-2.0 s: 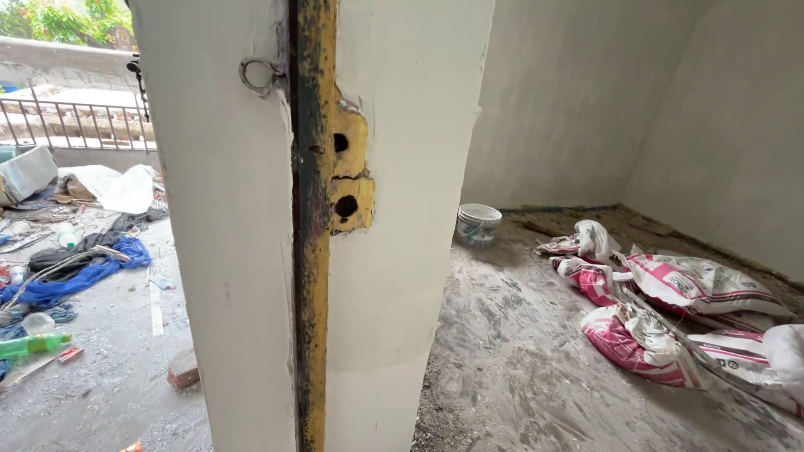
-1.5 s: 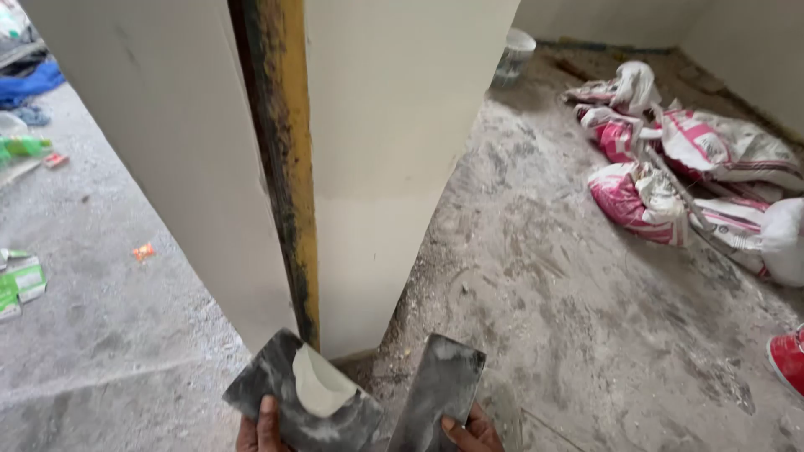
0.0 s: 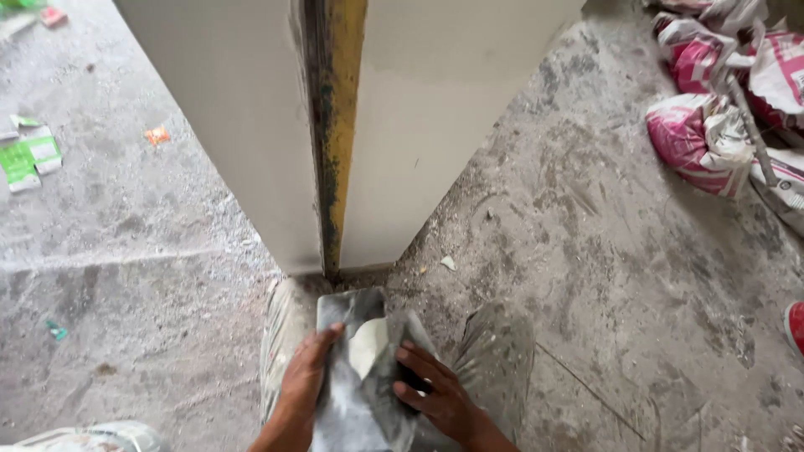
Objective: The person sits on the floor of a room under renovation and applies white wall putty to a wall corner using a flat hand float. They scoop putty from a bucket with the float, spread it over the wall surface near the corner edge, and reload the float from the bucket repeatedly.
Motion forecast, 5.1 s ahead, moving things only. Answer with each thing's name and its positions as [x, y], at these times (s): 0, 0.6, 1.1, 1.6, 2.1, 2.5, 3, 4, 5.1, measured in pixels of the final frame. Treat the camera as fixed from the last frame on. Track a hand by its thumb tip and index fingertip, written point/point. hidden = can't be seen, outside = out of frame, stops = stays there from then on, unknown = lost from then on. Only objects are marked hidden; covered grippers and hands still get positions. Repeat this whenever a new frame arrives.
flat metal putty blade: [352, 370] [316, 290] [333, 304] [335, 364] [357, 380] [327, 316] [339, 326] [312, 360] [341, 349]
flat metal putty blade: [400, 377] [429, 341] [376, 351] [415, 298] [433, 339] [494, 309] [401, 301] [406, 235] [495, 88]
left hand: [330, 328]/[343, 330] [291, 303]/[299, 283] [329, 319]/[334, 307] [315, 354]/[325, 358] [330, 341]/[340, 344] [299, 306]/[310, 291] [335, 340]/[339, 338] [284, 348]/[292, 332] [318, 332]/[327, 327]
right hand: [402, 392]/[396, 372] [436, 363]/[437, 341] [381, 368]/[384, 342] [422, 320]/[425, 293] [429, 359]/[428, 341] [472, 342]/[472, 323] [409, 322]/[406, 313] [403, 243]/[404, 237] [507, 53]/[493, 77]

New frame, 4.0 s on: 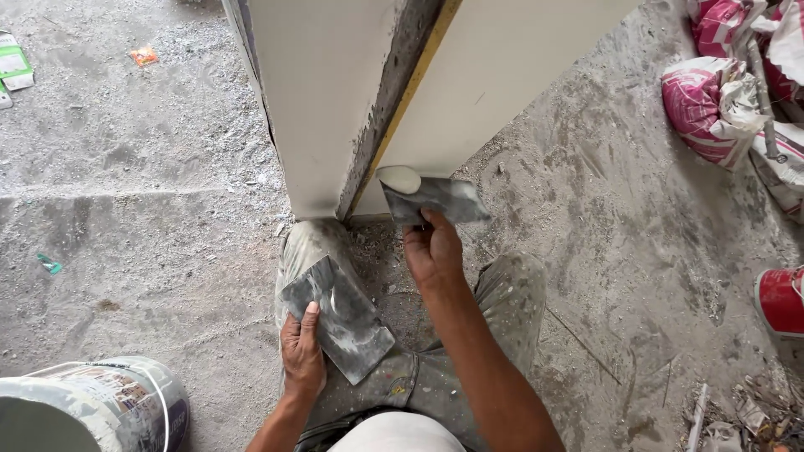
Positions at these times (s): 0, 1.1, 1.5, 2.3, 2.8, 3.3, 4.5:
flat metal putty blade: [338, 320] [366, 310] [373, 314] [371, 337] [365, 279] [384, 256] [352, 329]
flat metal putty blade: [433, 198] [582, 41] [579, 6] [576, 258] [502, 279] [412, 286] [587, 51]
left hand: [311, 308]/[317, 292] [343, 293]/[351, 288] [351, 296]/[359, 293] [349, 298]/[361, 301] [344, 269]/[352, 260] [377, 270]/[376, 253] [321, 309]/[324, 300]
right hand: [430, 206]/[431, 200] outside/[580, 27] outside [524, 301]/[536, 265] [488, 308]/[488, 285] [414, 306]/[413, 285] [552, 102]/[529, 87]

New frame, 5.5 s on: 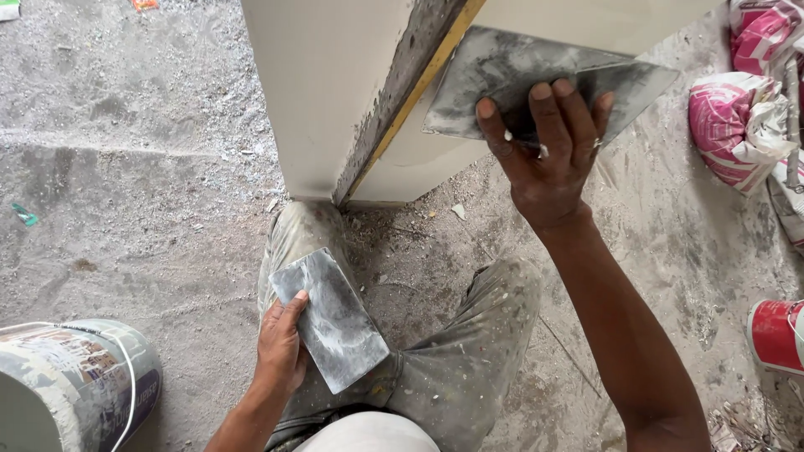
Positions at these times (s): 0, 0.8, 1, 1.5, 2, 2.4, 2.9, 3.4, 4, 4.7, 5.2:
flat metal putty blade: [329, 319] [324, 324] [324, 326] [319, 329] [357, 317] [347, 233] [366, 300] [339, 312] [338, 309] [350, 309] [352, 308]
flat metal putty blade: [546, 88] [476, 150] [461, 163] [427, 218] [412, 308] [508, 267] [456, 243] [451, 205] [484, 168] [674, 23] [741, 158]
left hand: [301, 296]/[306, 286] [296, 298]/[302, 288] [294, 300]/[300, 291] [289, 301]/[297, 294] [335, 275]/[345, 282] [321, 240]/[334, 232] [353, 300]/[360, 296] [311, 291]/[321, 282] [315, 288]/[322, 282] [331, 283]/[336, 281] [332, 280]/[335, 283]
right hand: [501, 123]/[480, 105] [448, 167]/[431, 158] [439, 174]/[422, 169] [430, 236]/[410, 220] [409, 331]/[406, 322] [488, 296]/[494, 278] [456, 258]/[455, 245] [450, 220]/[455, 224] [489, 168]/[485, 167] outside/[691, 20] [769, 213]/[765, 183]

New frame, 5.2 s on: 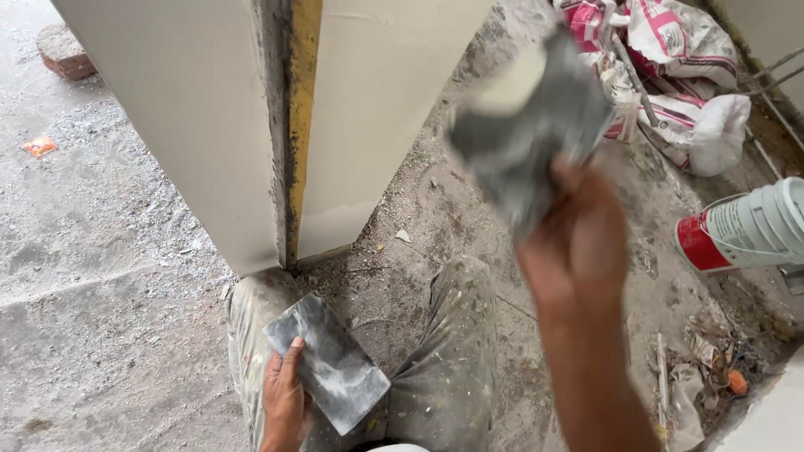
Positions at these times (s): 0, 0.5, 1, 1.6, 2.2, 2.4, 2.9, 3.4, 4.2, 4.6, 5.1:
flat metal putty blade: [327, 364] [351, 370] [308, 294] [295, 377] [308, 383] [306, 382] [308, 382] [309, 383] [316, 390] [318, 393] [321, 394]
flat metal putty blade: [530, 129] [399, 350] [404, 306] [467, 185] [456, 89] [431, 133] [454, 89] [453, 100] [437, 76] [429, 90] [415, 154]
left hand: [297, 345]/[302, 347] [321, 327]/[339, 325] [299, 315]/[304, 304] [256, 360]/[264, 357] [273, 368]/[275, 357] [270, 369]/[273, 358] [273, 367]/[277, 355] [274, 366]/[280, 359] [282, 372]/[289, 364] stops
right hand: [562, 160]/[552, 141] [416, 347]/[413, 321] [415, 317]/[416, 305] [460, 224]/[467, 196] [442, 114]/[435, 97] [425, 150]/[416, 138] [437, 107]/[433, 92] [435, 117]/[435, 102] [421, 102]/[408, 76] [415, 111]/[404, 89] [394, 168]/[385, 157]

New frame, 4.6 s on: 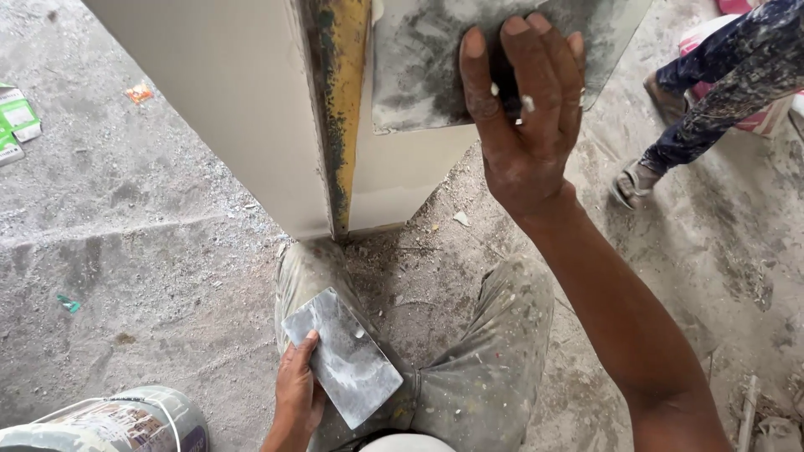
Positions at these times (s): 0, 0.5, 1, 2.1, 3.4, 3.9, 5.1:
flat metal putty blade: [342, 358] [344, 361] [345, 360] [341, 341] [333, 370] [331, 370] [303, 342]
flat metal putty blade: [496, 56] [470, 132] [441, 173] [403, 342] [468, 122] [424, 180] [457, 257]
left hand: [311, 335]/[319, 327] [314, 338]/[320, 330] [313, 338]/[319, 329] [311, 316]/[329, 309] [310, 338]/[325, 333] [309, 337]/[327, 336] [271, 312]/[286, 305]
right hand: [476, 80]/[463, 52] [445, 145]/[435, 132] [425, 183]/[414, 174] [413, 352]/[397, 343] [450, 136]/[437, 123] [423, 187]/[406, 180] [434, 284]/[433, 274]

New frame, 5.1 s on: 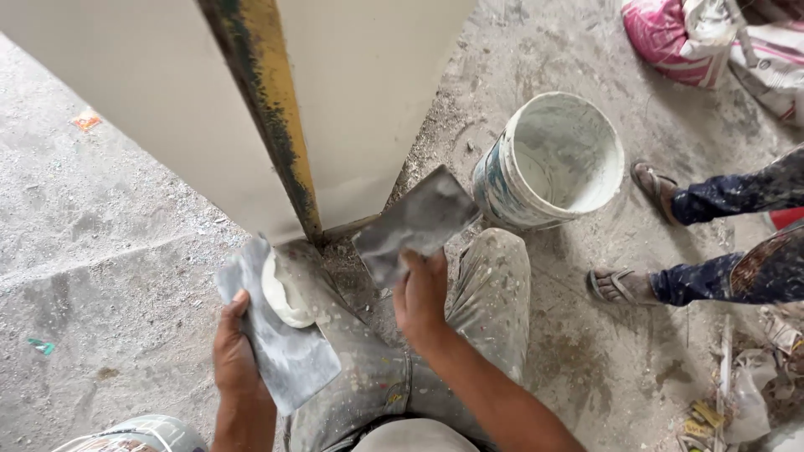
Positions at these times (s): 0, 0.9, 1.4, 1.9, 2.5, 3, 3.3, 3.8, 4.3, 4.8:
flat metal putty blade: [278, 324] [308, 340] [309, 347] [310, 349] [221, 404] outside outside outside outside outside
flat metal putty blade: [416, 226] [382, 103] [355, 228] [335, 323] [377, 269] [295, 355] [219, 395] [282, 289] [171, 435] outside
left hand: [241, 298]/[256, 292] [280, 310]/[296, 304] [280, 316]/[298, 311] [271, 315]/[292, 311] [149, 413]/[162, 392] outside outside outside outside outside
right hand: [398, 254]/[396, 245] [386, 81]/[391, 87] unknown

